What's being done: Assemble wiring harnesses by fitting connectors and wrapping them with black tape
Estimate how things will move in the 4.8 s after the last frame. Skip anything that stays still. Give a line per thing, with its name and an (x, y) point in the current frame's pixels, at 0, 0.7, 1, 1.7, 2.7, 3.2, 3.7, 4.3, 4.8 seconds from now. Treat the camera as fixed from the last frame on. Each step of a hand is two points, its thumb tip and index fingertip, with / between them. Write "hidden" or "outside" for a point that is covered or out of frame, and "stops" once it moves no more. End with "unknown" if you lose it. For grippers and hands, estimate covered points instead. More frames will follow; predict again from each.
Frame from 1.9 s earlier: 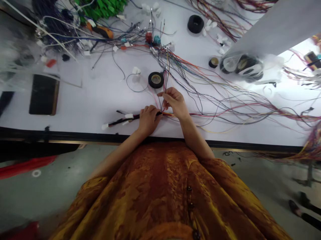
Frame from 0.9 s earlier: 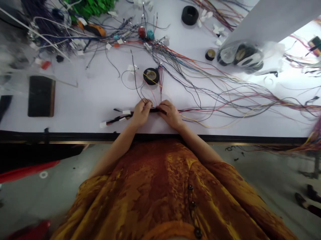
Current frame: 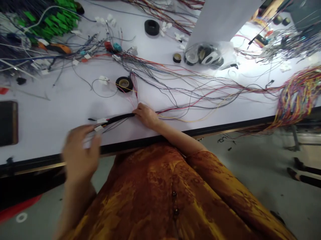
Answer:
right hand: (135, 114)/(131, 114) (177, 111)/(177, 111) (190, 73)/(187, 76) (192, 76)/(189, 78) (210, 65)/(207, 65) (188, 73)/(186, 71) (217, 78)/(216, 78) (189, 88)/(189, 87) (280, 40)/(255, 39)

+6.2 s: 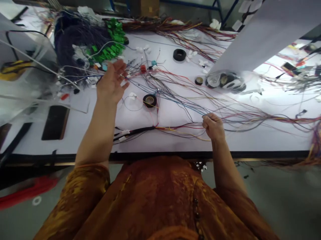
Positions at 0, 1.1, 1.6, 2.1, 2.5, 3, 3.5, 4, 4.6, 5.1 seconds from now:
black-taped wiring harness: (154, 127) (154, 127) (154, 127) (154, 127) (154, 127) (154, 127) (154, 127) (153, 127) (156, 127) (147, 127)
blue wire with light blue connector: (150, 92) (160, 106) (177, 124) (167, 115) (171, 131) (161, 133) (135, 137) (138, 153) (146, 137) (133, 129)
left hand: (107, 59)/(121, 62) (102, 89)/(114, 92) (193, 128)/(190, 133) (115, 99)/(120, 101) (124, 133)/(120, 131) (126, 130)/(128, 132) (122, 131)/(126, 134) (134, 153)/(138, 152) (141, 136)/(143, 138) (129, 125)/(133, 126)
right hand: (202, 116)/(204, 120) (209, 109)/(206, 116) (197, 116)/(200, 131) (224, 112)/(219, 122) (236, 104)/(236, 109) (188, 117)/(186, 117) (167, 118)/(166, 117) (151, 124)/(151, 126) (155, 117)/(159, 117) (132, 108)/(136, 115)

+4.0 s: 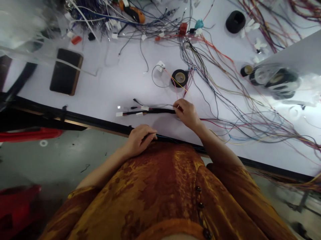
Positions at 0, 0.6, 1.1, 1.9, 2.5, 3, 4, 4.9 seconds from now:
black-taped wiring harness: (175, 111) (177, 112) (176, 111) (166, 111) (168, 114) (176, 113) (180, 113) (180, 113)
black tape roll with tan core: (180, 78) (180, 78) (180, 78) (180, 78) (180, 78) (180, 78) hidden (136, 103)
blue wire with light blue connector: (157, 135) (166, 120) (157, 108) (141, 98) (144, 103) (134, 97) (124, 90) (125, 84)
left hand: (153, 135)/(157, 134) (162, 118)/(162, 120) (156, 102)/(157, 104) (136, 90)/(142, 97) (142, 98)/(143, 104) (136, 98)/(138, 97) (117, 81)/(123, 86) (118, 75)/(125, 81)
right hand: (174, 108)/(174, 110) (181, 101)/(186, 102) (169, 82)/(168, 92) (149, 97)/(152, 102) (147, 101)/(152, 108) (143, 102)/(146, 108) unknown

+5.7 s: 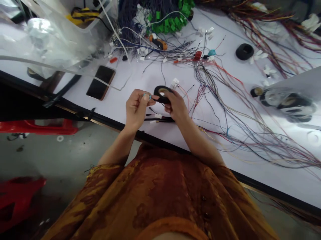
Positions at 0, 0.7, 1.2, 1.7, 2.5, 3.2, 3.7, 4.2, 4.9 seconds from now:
black-taped wiring harness: (194, 125) (194, 125) (194, 125) (194, 125) (194, 125) (194, 125) (194, 125) (188, 119) (182, 120)
black tape roll with tan core: (162, 95) (172, 108) (178, 106) (179, 106) (181, 106) (168, 96) (167, 88) stops
blue wire with light blue connector: (150, 97) (146, 95) (145, 94) (155, 91) (158, 89) (146, 97) (145, 89) (148, 99) (157, 109)
left hand: (148, 92)/(148, 96) (156, 94)/(158, 101) (154, 93)/(156, 97) (159, 89)/(159, 92) (175, 106)/(170, 110) (166, 105)/(163, 106) (163, 102)/(159, 106) (147, 101)/(139, 100) (166, 108)/(163, 105)
right hand: (165, 91)/(167, 88) (169, 112)/(171, 101) (174, 107)/(175, 98) unknown

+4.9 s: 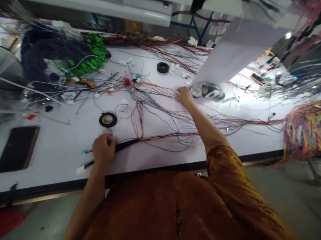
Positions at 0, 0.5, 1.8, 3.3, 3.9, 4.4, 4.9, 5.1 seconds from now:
black-taped wiring harness: (138, 140) (140, 140) (138, 140) (138, 140) (123, 144) (99, 152) (102, 152) (99, 153)
orange wire with orange connector: (156, 87) (168, 50) (125, 101) (117, 142) (106, 139) (99, 139) stops
left hand: (115, 138)/(112, 135) (116, 138)/(113, 136) (46, 80)/(57, 82) (80, 152)/(90, 147) (87, 141)/(97, 140) (74, 143)/(84, 142) (70, 143)/(83, 143) (71, 144)/(82, 144)
right hand: (178, 93)/(176, 92) (196, 48)/(190, 58) (171, 125)/(171, 128) (192, 99)/(195, 98) (113, 114)/(122, 122) (79, 136)/(85, 139) (86, 141)/(91, 144) (86, 142)/(94, 146)

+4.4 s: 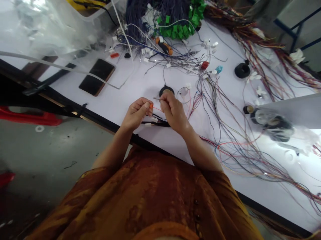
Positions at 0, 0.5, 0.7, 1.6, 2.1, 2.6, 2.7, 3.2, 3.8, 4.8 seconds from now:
black-taped wiring harness: (170, 125) (169, 125) (168, 125) (180, 130) stops
black tape roll with tan core: (167, 92) (167, 92) (167, 92) (167, 92) (166, 94) (180, 91) (176, 92) (156, 103) (162, 101) (165, 116)
orange wire with orange connector: (151, 107) (151, 106) (150, 107) (150, 113) (140, 102) (141, 100) (141, 100) (142, 98) (143, 98) (141, 93)
left hand: (151, 103)/(151, 105) (150, 102)/(151, 106) (150, 103)/(151, 106) (150, 109)/(151, 111) (136, 97)/(138, 101) (137, 93)/(139, 100) (137, 93)/(139, 100) (140, 91)/(139, 98) (142, 93)/(140, 98) (152, 96)/(153, 101)
right hand: (159, 101)/(160, 105) (158, 107)/(158, 111) (158, 108)/(159, 114) (153, 112)/(155, 118) (170, 92)/(172, 89) (181, 90)/(179, 85) (176, 90)/(176, 85) (155, 98)/(154, 95) (160, 105)/(157, 102) (164, 119)/(166, 107)

